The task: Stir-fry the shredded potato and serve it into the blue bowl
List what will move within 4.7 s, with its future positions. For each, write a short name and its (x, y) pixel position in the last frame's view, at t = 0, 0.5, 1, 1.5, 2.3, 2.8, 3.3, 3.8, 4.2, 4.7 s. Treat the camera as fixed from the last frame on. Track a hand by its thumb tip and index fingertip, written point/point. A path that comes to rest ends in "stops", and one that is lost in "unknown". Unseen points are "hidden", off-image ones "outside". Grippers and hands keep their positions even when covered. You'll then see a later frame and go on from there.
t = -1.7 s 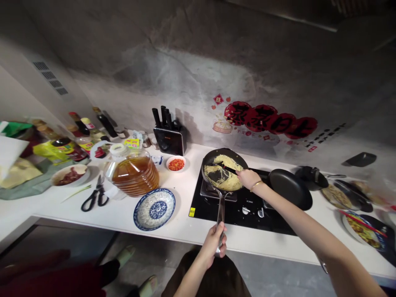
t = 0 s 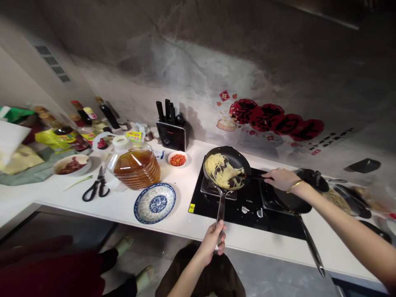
black spatula: (252, 176) (232, 163) (242, 181) (259, 182) (232, 170) (242, 168) (241, 196) (244, 196) (251, 196) (242, 168)
black frying pan with steel handle: (227, 169) (227, 169) (227, 169) (226, 169) (225, 170) (228, 172) (232, 172) (235, 172) (232, 172) (225, 169)
right hand: (267, 179)/(263, 176) (243, 176)/(241, 170) (256, 187)/(251, 183) (275, 182)/(270, 181) (243, 176)/(239, 170) (251, 176)/(248, 171) (254, 216)/(247, 212) (254, 218)/(240, 219) (274, 215)/(266, 208) (249, 178)/(248, 174)

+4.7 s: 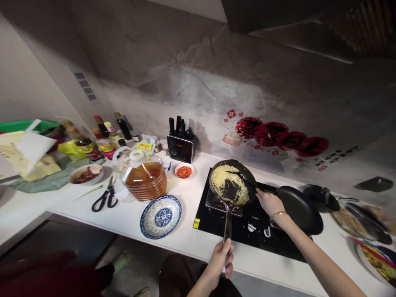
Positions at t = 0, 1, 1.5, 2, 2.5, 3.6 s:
black spatula: (249, 182) (256, 189) (248, 177) (252, 194) (262, 192) (242, 189)
shredded potato: (228, 184) (233, 190) (229, 184) (231, 186) stops
right hand: (256, 194)/(255, 189) (270, 193)/(267, 194) (256, 189)/(255, 184) (267, 202)/(263, 197) (275, 198)/(271, 196) (256, 197)/(250, 192)

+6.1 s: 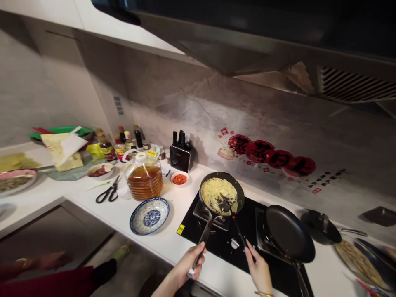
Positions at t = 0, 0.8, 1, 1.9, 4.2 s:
black spatula: hidden (249, 209) (241, 201) (229, 190) (247, 202)

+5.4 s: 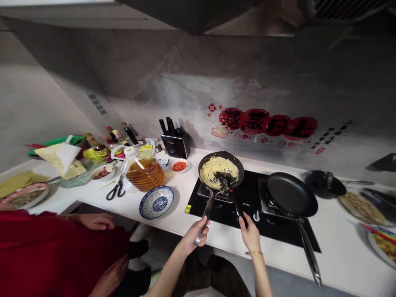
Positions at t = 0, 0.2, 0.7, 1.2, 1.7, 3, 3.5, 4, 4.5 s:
black spatula: (233, 198) (233, 192) (233, 192) (233, 192) (226, 164) (242, 166) (248, 168) (233, 179) (229, 183)
blue and white patterned bowl: (157, 202) (157, 202) (157, 202) (157, 202) (157, 202) (161, 201) (173, 197) (178, 181) (169, 180)
shredded potato: (218, 172) (217, 172) (217, 172) (217, 172) (215, 173) (224, 180) (221, 180) (212, 176) (211, 175)
left hand: (206, 215)/(209, 224) (206, 215)/(209, 224) (206, 215)/(210, 224) (209, 213)/(210, 221) (209, 213)/(207, 222) (160, 211)/(164, 212) (170, 205)/(165, 201) (171, 193)/(161, 182) (166, 194)/(158, 181)
right hand: (240, 217)/(241, 212) (241, 204)/(240, 202) (237, 209)/(239, 213) (237, 204)/(244, 196) (230, 171)/(232, 167) (252, 159)/(257, 161) (258, 160)/(261, 161) (240, 176)/(245, 182) (240, 183)/(243, 190)

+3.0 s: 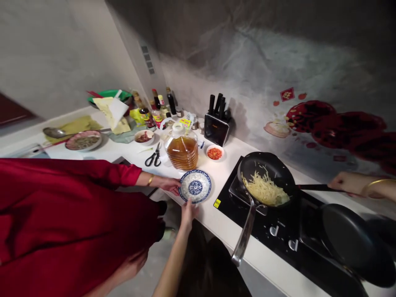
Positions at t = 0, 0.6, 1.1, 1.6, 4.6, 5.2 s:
black spatula: (306, 187) (316, 194) (285, 197) (279, 200) (287, 198) (273, 194)
blue and white patterned bowl: (195, 186) (206, 185) (220, 175) (211, 171) (217, 169) (223, 167)
shredded potato: (266, 189) (263, 188) (251, 177) (251, 176) (217, 172) (221, 171)
left hand: (194, 197)/(196, 199) (204, 194)/(198, 187) (213, 188)/(203, 171) (207, 187)/(202, 170) (208, 179)/(202, 167) (214, 173)/(207, 162)
right hand: (327, 184)/(338, 193) (341, 192)/(347, 196) (301, 199)/(301, 207) (298, 208)/(295, 215) (311, 198)/(317, 207) (286, 207)/(282, 214)

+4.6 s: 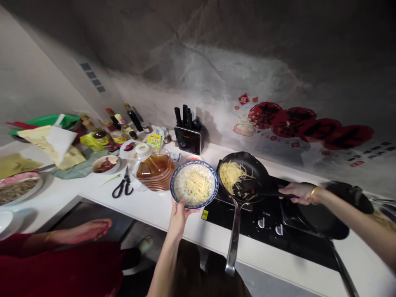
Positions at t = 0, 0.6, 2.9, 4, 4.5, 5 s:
black spatula: (263, 193) (252, 192) (262, 175) (285, 196) (301, 193) (286, 192)
blue and white patterned bowl: (194, 184) (200, 180) (190, 190) (221, 180) (244, 179) (245, 179)
shredded potato: (197, 185) (202, 182) (191, 190) (221, 181) (246, 178) (244, 181)
left hand: (186, 198)/(178, 187) (191, 190)/(183, 179) (180, 204)/(179, 195) (215, 187)/(203, 178) (238, 184)/(225, 173) (235, 186)/(224, 174)
right hand: (280, 188)/(286, 194) (264, 202)/(263, 209) (273, 174)/(276, 179) (312, 213)/(317, 226) (343, 217)/(343, 224) (342, 235)/(324, 215)

